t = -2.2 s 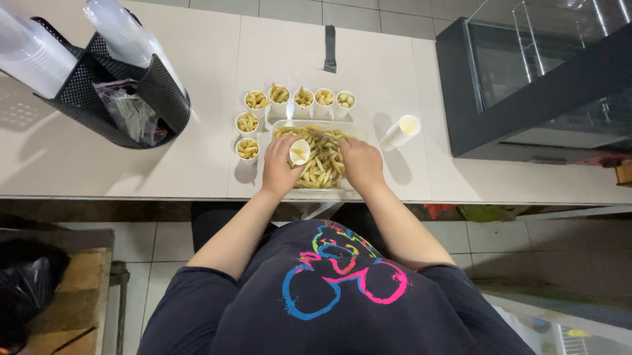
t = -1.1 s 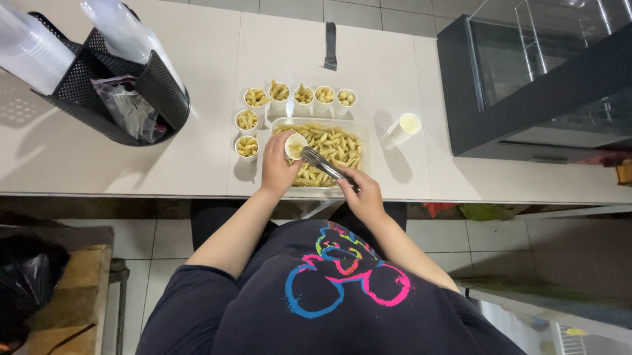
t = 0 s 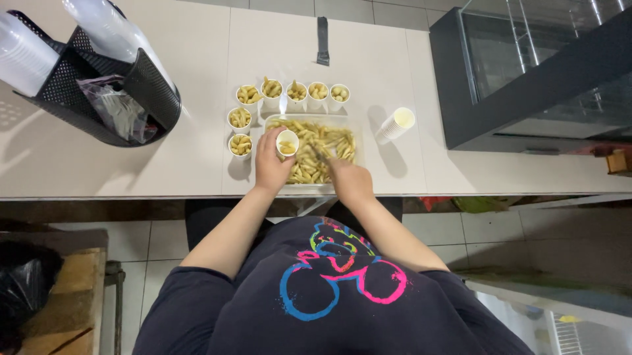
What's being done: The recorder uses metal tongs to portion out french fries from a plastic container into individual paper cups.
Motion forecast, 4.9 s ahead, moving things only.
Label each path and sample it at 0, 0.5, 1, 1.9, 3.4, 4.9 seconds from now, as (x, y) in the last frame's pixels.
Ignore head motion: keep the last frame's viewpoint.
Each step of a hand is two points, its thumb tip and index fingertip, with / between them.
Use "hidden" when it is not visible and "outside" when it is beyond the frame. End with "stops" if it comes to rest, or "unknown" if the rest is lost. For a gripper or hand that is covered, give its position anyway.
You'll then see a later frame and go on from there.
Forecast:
metal tongs: (324, 158) (365, 160) (349, 173) (316, 149) (330, 169) (336, 132)
right hand: (333, 170)/(334, 167) (371, 167)/(376, 165) (361, 180)/(363, 175) (331, 163)/(332, 154) (340, 170)/(340, 171) (342, 146)/(348, 144)

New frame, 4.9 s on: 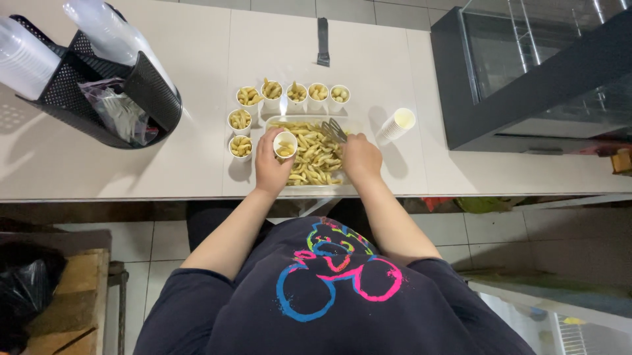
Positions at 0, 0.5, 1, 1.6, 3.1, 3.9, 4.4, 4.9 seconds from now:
white paper cup with fries: (285, 145) (285, 147) (283, 145) (284, 146) (278, 145) (263, 167) (263, 165) (270, 169)
metal tongs: (336, 132) (339, 131) (310, 149) (330, 148) (348, 157) (312, 145) (322, 142) (314, 142)
left hand: (293, 154)/(282, 131) (294, 156)/(282, 132) (292, 157)/(281, 131) (292, 154)/(280, 132) (292, 153)/(279, 130) (277, 180)/(267, 155) (277, 177)/(267, 153) (283, 180)/(273, 155)
right hand: (342, 146)/(348, 145) (349, 146)/(352, 144) (326, 165)/(327, 156) (344, 164)/(345, 156) (362, 162)/(363, 166) (322, 155)/(327, 159) (336, 152)/(337, 151) (325, 152)/(327, 151)

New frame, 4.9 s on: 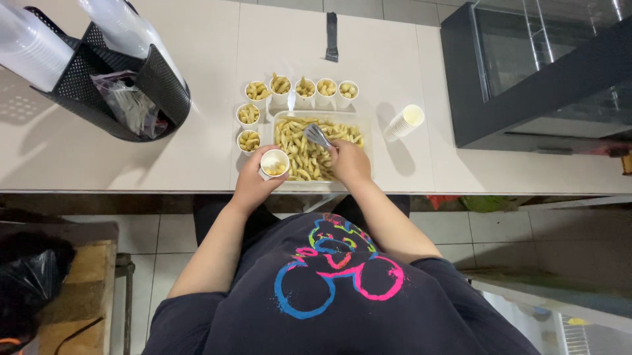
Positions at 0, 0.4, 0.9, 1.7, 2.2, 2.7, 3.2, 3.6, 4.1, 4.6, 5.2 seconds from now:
white paper cup with fries: (275, 164) (279, 160) (279, 155) (275, 154) (284, 152) (288, 154) stops
metal tongs: (319, 138) (326, 131) (312, 152) (333, 137) (333, 162) (354, 167) (344, 167) (335, 170) (325, 156) (339, 140) (334, 133)
left hand: (287, 175)/(278, 150) (292, 172)/(282, 147) (292, 167)/(280, 141) (288, 164)/(275, 139) (295, 163)/(284, 139) (300, 164)/(289, 141) stops
right hand: (330, 148)/(331, 147) (341, 150)/(340, 139) (329, 165)/(330, 152) (346, 154)/(345, 142) (346, 169)/(344, 167) (379, 165)/(374, 170) (366, 166)/(363, 167) (353, 166)/(350, 168) (335, 155)/(336, 161) (352, 151)/(356, 150) (338, 144)/(334, 132)

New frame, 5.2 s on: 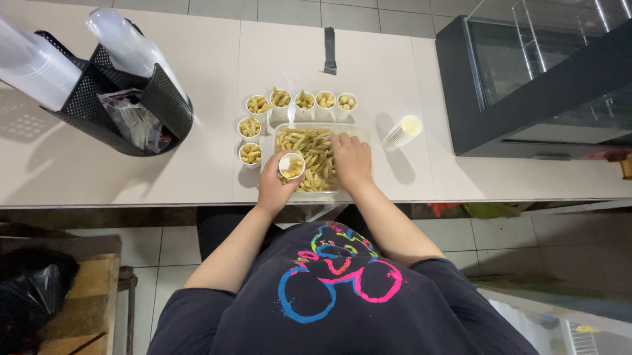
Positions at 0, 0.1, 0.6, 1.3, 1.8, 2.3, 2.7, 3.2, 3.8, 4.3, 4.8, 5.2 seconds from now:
metal tongs: (336, 143) (335, 141) (330, 135) (313, 157) (315, 156) (362, 145) (351, 147) (358, 159) (350, 157) (338, 156) (357, 151) (350, 157)
right hand: (340, 153)/(336, 141) (343, 153)/(339, 139) (347, 154)/(343, 139) (330, 172)/(326, 158) (332, 172)/(328, 156) (372, 157)/(373, 151) (364, 159)/(364, 153) (372, 167)/(370, 167) (362, 166)/(360, 163) (351, 162)/(351, 172) (369, 160)/(369, 161) (362, 166)/(362, 163)

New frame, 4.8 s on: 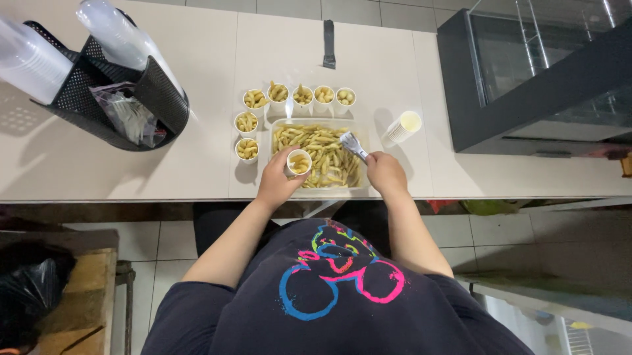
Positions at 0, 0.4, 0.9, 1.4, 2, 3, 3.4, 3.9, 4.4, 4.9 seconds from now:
metal tongs: (355, 148) (349, 154) (341, 149) (321, 162) (361, 141) (366, 143) (362, 143) (357, 142) (320, 163) (370, 139)
right hand: (368, 156)/(367, 158) (360, 163)/(361, 160) (359, 162)/(358, 152) (340, 177)/(338, 160) (376, 154)/(377, 150) (376, 159)/(376, 149) (375, 158)/(374, 148) (375, 159)/(372, 149) (343, 176)/(338, 162) (381, 155)/(381, 147)

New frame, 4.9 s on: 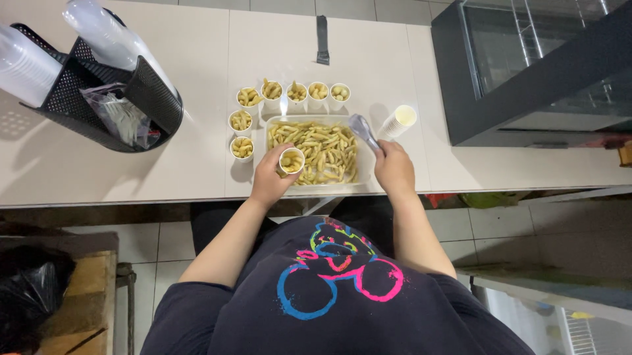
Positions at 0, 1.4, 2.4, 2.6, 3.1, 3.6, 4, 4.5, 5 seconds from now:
metal tongs: (365, 135) (329, 176) (315, 159) (327, 149) (363, 140) (353, 150) (353, 136) (316, 160) (307, 167)
right hand: (376, 151)/(376, 143) (344, 182)/(340, 176) (338, 172)/(330, 155) (348, 165)/(343, 150) (372, 154)/(377, 147) (365, 158)/(367, 158) (370, 151)/(369, 144) (335, 175)/(334, 165) (326, 181)/(323, 169)

